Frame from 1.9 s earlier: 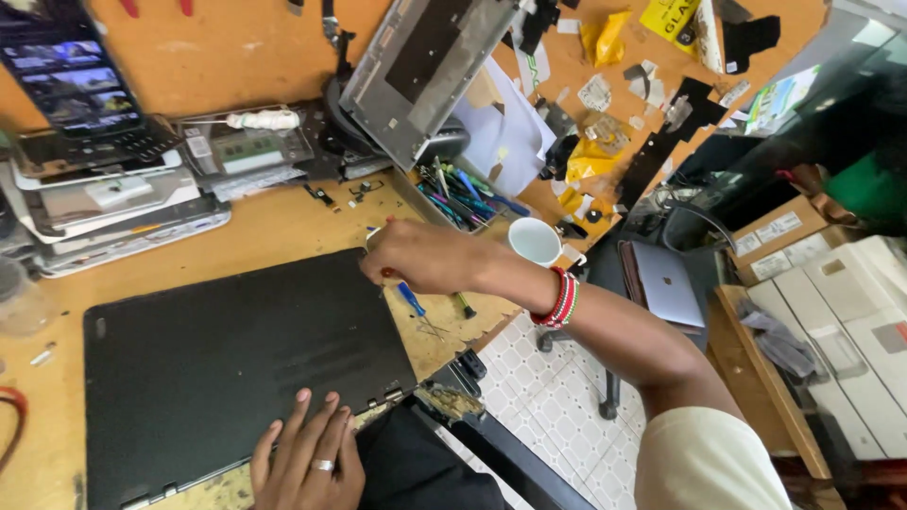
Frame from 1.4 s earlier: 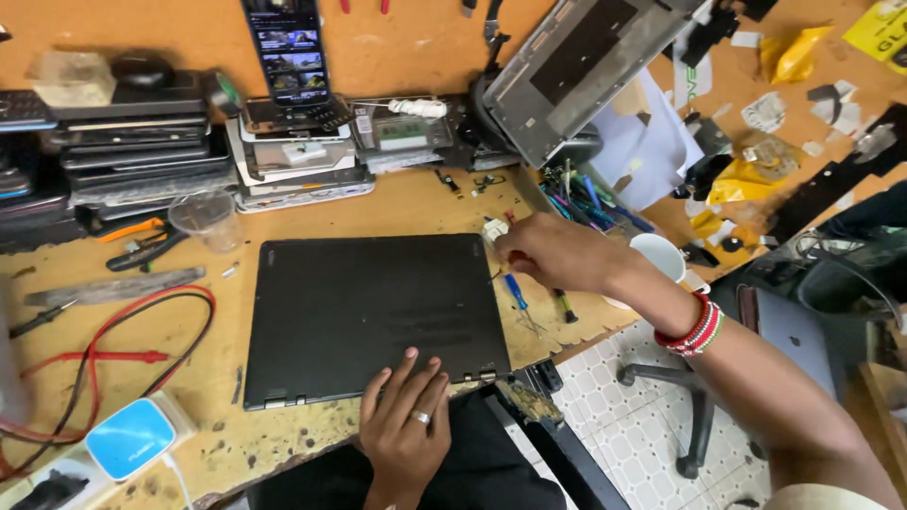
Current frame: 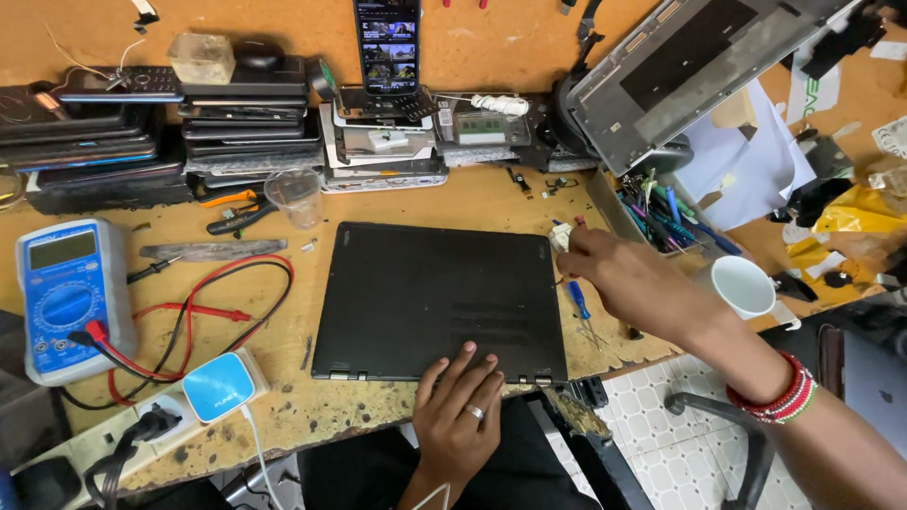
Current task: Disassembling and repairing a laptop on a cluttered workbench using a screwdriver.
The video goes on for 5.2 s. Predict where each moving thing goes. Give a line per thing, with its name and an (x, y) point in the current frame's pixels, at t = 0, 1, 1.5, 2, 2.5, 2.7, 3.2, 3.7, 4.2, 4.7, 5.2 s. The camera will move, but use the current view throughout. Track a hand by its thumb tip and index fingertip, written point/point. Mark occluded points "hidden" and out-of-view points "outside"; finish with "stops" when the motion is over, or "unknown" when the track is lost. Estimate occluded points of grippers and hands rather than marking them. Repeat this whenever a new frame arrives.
red and yellow screwdriver: (571, 269) (584, 268) (581, 274) (579, 270) (577, 264) (558, 273) (477, 330) (470, 341) (483, 313) (464, 379) (445, 329)
left hand: (497, 386)/(498, 378) (499, 387)/(499, 378) (498, 385)/(499, 378) (496, 386)/(498, 378) (496, 385)/(497, 377) (493, 381)/(493, 375) (433, 360)/(429, 348) (433, 362)/(429, 349) (422, 364)/(419, 351) (398, 359)/(393, 347) (400, 358)/(393, 345)
right hand: (575, 283)/(566, 269) (579, 271)/(589, 265) (586, 271)/(599, 272) (572, 284)/(568, 274) (579, 272)/(573, 264) (567, 278)/(555, 266) (491, 335)/(478, 324) (483, 347)/(472, 336) (495, 315)/(483, 296) (441, 376)/(433, 358) (418, 322)/(416, 315)

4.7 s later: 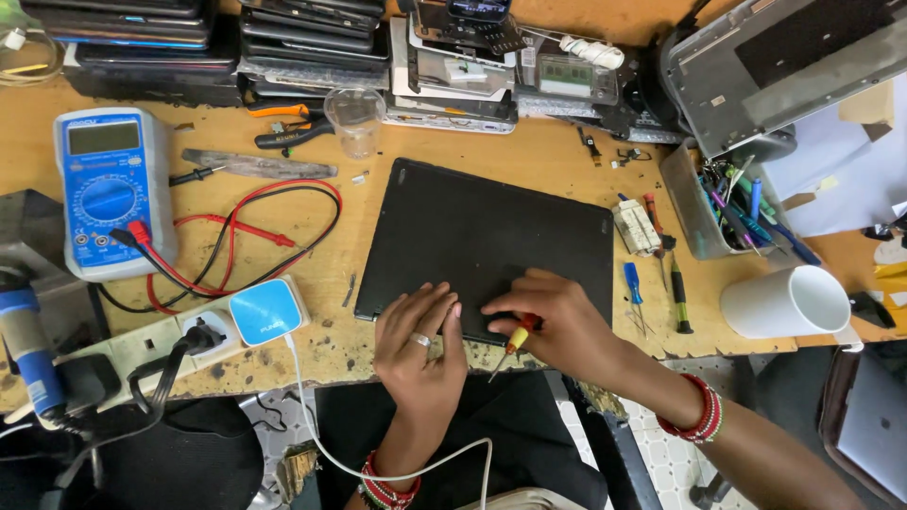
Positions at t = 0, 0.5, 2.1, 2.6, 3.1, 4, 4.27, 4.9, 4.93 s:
red and yellow screwdriver: (517, 339) (505, 284) (641, 290) (636, 285) (629, 282) (721, 259) (679, 253) (669, 205) (668, 205)
right hand: (493, 331)/(488, 312) (477, 272)/(477, 265) (616, 263)/(620, 255) (615, 261)/(617, 258) (615, 258)/(619, 251) (702, 250)/(712, 246) (674, 257)/(691, 238) (661, 213)/(677, 191) (660, 213)/(675, 190)

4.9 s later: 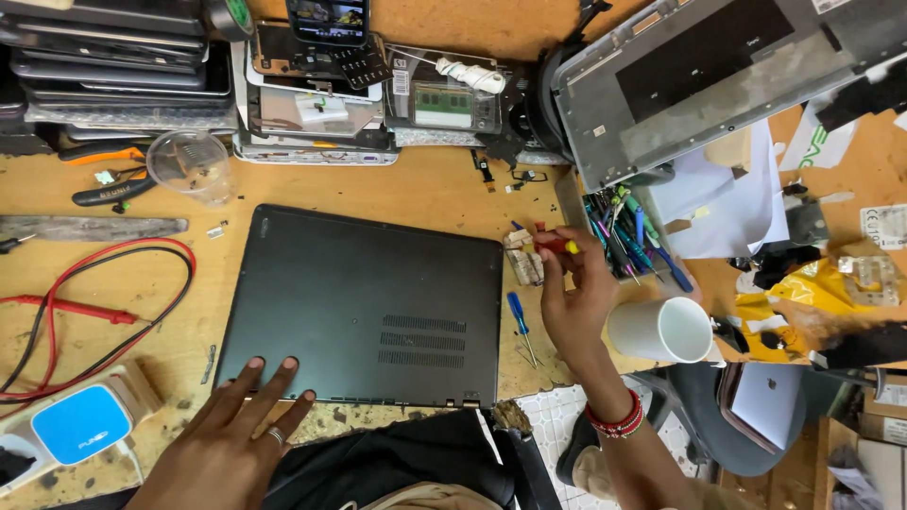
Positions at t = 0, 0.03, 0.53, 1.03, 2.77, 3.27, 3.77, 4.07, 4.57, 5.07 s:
red and yellow screwdriver: (553, 244) (551, 243) (532, 245) (507, 248) hidden hidden hidden hidden (559, 245) (546, 249)
right hand: (546, 251)/(560, 229) (545, 251)/(558, 229) (529, 249)/(531, 235) (519, 251)/(507, 247) (567, 244)/(560, 240) (574, 247)/(559, 225) (570, 253)/(577, 244) (569, 264)/(554, 251) (560, 251)/(564, 243) (550, 245)/(570, 246)

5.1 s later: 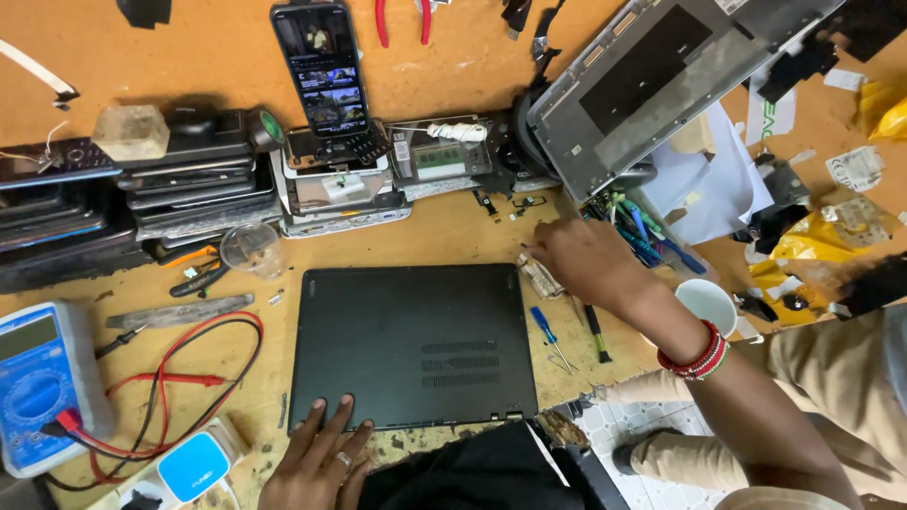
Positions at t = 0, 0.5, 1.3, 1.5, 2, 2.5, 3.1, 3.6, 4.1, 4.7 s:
red and yellow screwdriver: (526, 257) (516, 263) (410, 261) (400, 263) (397, 264) (396, 266) (395, 260) (385, 260) (388, 259) (395, 266)
left hand: (369, 465)/(367, 424) (373, 448)/(363, 416) (355, 440)/(348, 427) (356, 439)/(347, 426) (355, 445)/(347, 426) (354, 445)/(344, 428) (351, 446)/(342, 426) (352, 446)/(343, 427) stops
right hand: (532, 254)/(550, 251) (524, 261)/(522, 256) (410, 267)/(405, 262) (401, 270)/(396, 264) (402, 269)/(395, 265) (392, 261)/(411, 260) (397, 261)/(396, 260) (382, 264)/(372, 254) (396, 268)/(385, 261) (393, 262)/(406, 256)

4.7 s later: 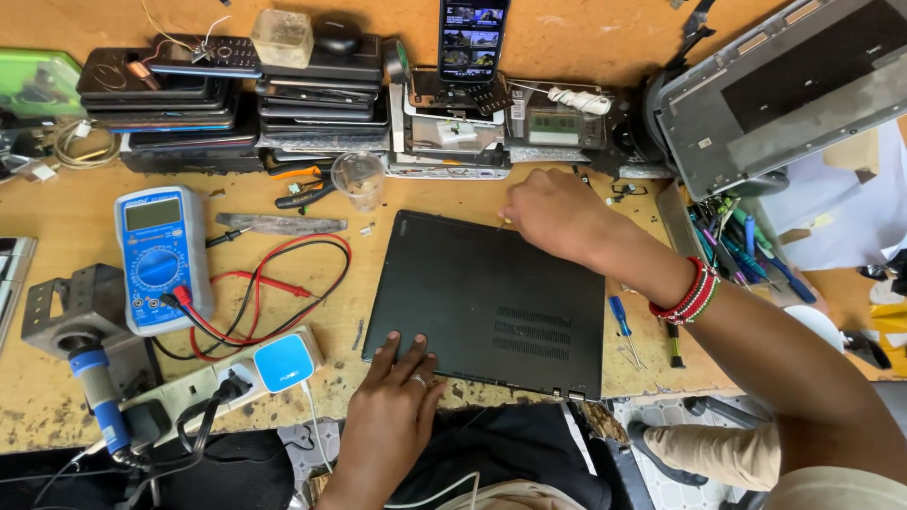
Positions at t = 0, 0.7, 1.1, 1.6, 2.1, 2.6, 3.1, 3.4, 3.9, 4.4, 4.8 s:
red and yellow screwdriver: (507, 218) (510, 217) (510, 212) (511, 212) (514, 214) (512, 215) (513, 214) (514, 212) (518, 214) (519, 212) (516, 200)
right hand: (507, 213)/(521, 210) (518, 228)/(515, 219) (514, 216)/(503, 214) (521, 215)/(510, 210) (511, 208)/(519, 199) (511, 215)/(520, 215) (521, 222)/(511, 217) (513, 214)/(511, 209) (519, 212)/(524, 198) (519, 212)/(526, 200) (523, 207)/(515, 202)

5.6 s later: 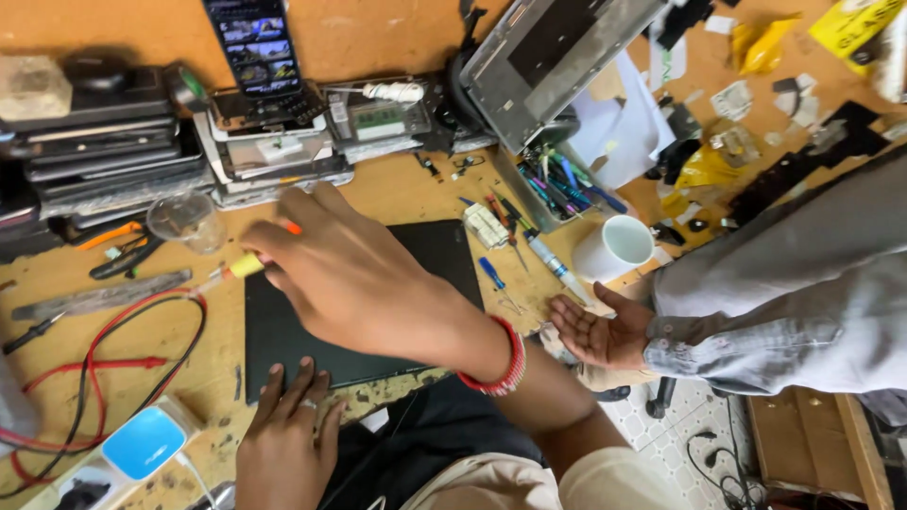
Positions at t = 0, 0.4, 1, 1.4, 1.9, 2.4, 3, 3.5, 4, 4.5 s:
red and yellow screwdriver: (252, 261) (489, 315) (564, 294) (626, 237) (507, 208) (351, 302) (338, 315) (336, 321) (334, 325) hidden
blue and white glue tube: (556, 265) (556, 265) (552, 266) (609, 199) (570, 186) stops
left hand: (337, 402)/(321, 377) (341, 405)/(325, 374) (337, 407)/(320, 375) (336, 406)/(319, 376) (335, 412)/(317, 386) (322, 422)/(308, 395) stops
right hand: (291, 277)/(251, 242) (472, 301)/(474, 290) (568, 295)/(579, 282) (626, 232)/(644, 228) (517, 206)/(524, 188) (350, 313)/(342, 292) (347, 319)/(335, 310) (345, 326)/(348, 316) (344, 333)/(369, 324) (343, 314)/(345, 310)

